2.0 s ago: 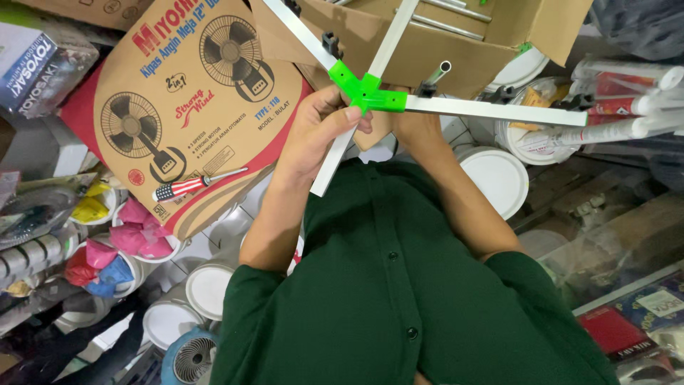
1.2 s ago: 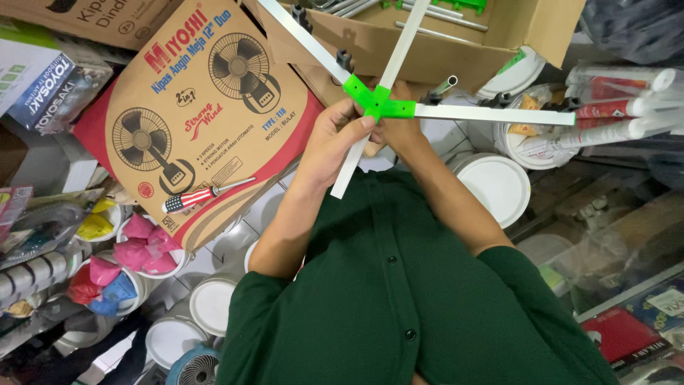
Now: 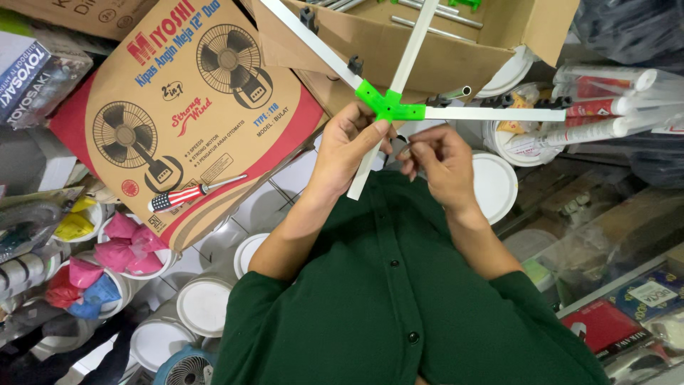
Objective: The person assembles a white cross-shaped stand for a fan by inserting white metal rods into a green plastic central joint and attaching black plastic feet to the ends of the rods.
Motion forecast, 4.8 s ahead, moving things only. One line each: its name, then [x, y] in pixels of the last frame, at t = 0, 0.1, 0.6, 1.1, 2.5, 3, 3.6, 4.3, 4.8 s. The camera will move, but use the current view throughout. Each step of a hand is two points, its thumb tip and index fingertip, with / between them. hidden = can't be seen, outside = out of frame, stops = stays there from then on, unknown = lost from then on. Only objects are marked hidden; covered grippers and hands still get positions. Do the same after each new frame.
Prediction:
right hand: [418, 144]/[414, 140] [425, 145]/[426, 139] [402, 110]/[408, 105] [400, 108]/[407, 106] [396, 117]/[407, 117] [396, 122]/[401, 113] [408, 149]/[418, 127] [397, 129]/[391, 128] [388, 120]/[383, 123]

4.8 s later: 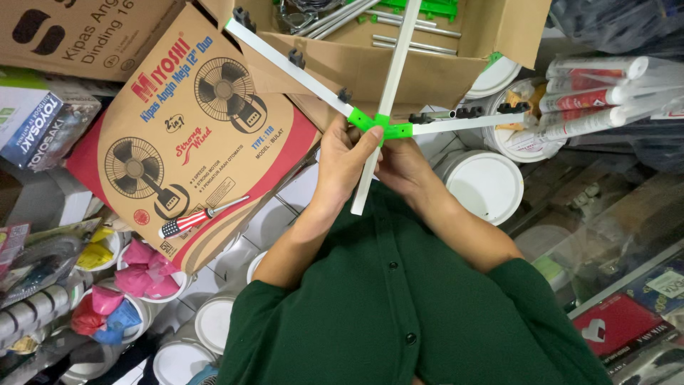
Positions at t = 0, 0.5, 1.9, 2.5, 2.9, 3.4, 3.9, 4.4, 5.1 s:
white rod frame with green joint: [379, 127] [379, 126] [381, 130] [383, 129] [385, 130] [385, 134] [386, 151] stops
left hand: [377, 129]/[370, 123] [377, 127]/[371, 118] [379, 132]/[373, 121] [380, 132]/[374, 120] [382, 134]/[376, 122] [380, 135]/[377, 122] [383, 154]/[382, 139] [377, 153]/[379, 139] [380, 149]/[380, 137]
right hand: [378, 129]/[374, 132] [384, 130]/[367, 118] [388, 138]/[369, 120] [388, 139]/[374, 123] [387, 140]/[373, 121] [385, 145]/[367, 120] [386, 161]/[364, 137] [384, 153]/[362, 139] [388, 159]/[386, 153]

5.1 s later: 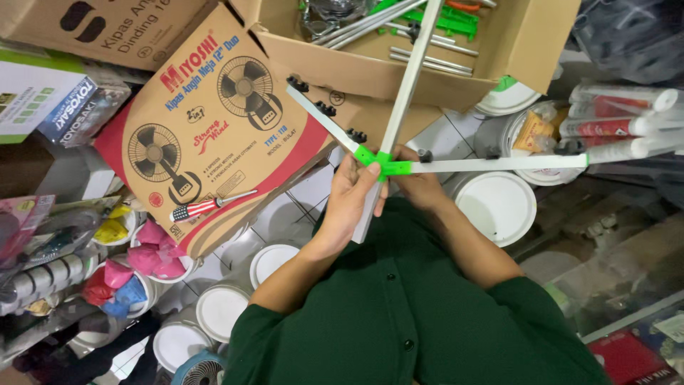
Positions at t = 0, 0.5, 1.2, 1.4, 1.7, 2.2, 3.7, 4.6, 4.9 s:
right hand: [387, 172]/[386, 165] [396, 170]/[376, 149] [387, 165]/[370, 149] [386, 165]/[376, 154] [386, 163]/[382, 156] [387, 162]/[381, 159] [392, 161]/[384, 156] [388, 157]/[372, 145] [390, 157]/[372, 144]

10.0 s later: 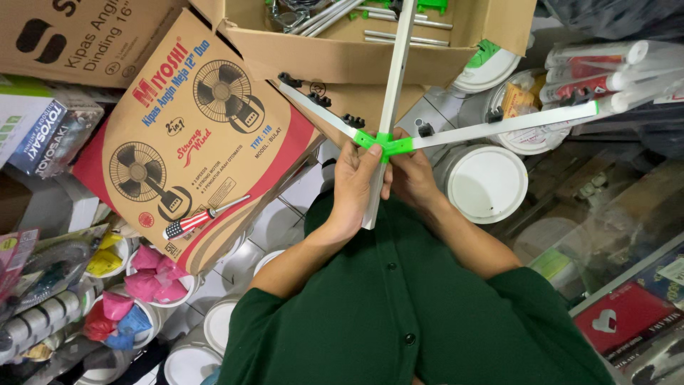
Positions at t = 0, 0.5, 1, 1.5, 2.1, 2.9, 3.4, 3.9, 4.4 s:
white rod frame with green joint: [383, 144] [382, 145] [381, 145] [383, 147] [380, 149] [383, 150] [382, 153] [381, 172] [398, 174]
left hand: [375, 146]/[379, 135] [375, 148]/[377, 136] [374, 146]/[377, 135] [376, 148]/[379, 138] [374, 151]/[377, 140] [377, 154]/[379, 144] [377, 156]/[378, 147] [377, 176]/[376, 165] [396, 179]/[393, 172]
right hand: [393, 147]/[382, 141] [393, 145]/[381, 141] [391, 149]/[379, 142] [395, 149]/[375, 140] [390, 154]/[390, 151] [393, 154]/[381, 146] [394, 159]/[388, 154] [386, 182]/[379, 171] [402, 186]/[389, 151]

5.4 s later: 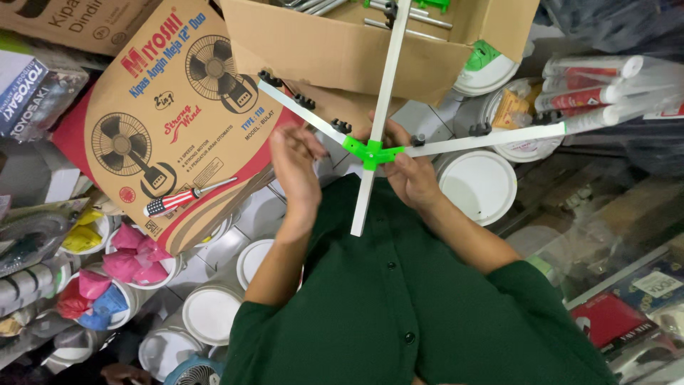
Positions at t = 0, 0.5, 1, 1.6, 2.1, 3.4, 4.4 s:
white rod frame with green joint: [372, 154] [367, 148] [373, 148] [383, 153] [372, 142] [321, 62] outside
left hand: [275, 132]/[296, 126] [261, 70]/[266, 74] [255, 68]/[263, 73] [249, 83]/[274, 77] [361, 148]/[359, 113] [327, 58]/[333, 33] outside
right hand: [401, 156]/[375, 115] [393, 151]/[372, 110] [393, 151]/[375, 104] [405, 154]/[378, 106] [395, 142]/[366, 107] [514, 70]/[501, 58] outside

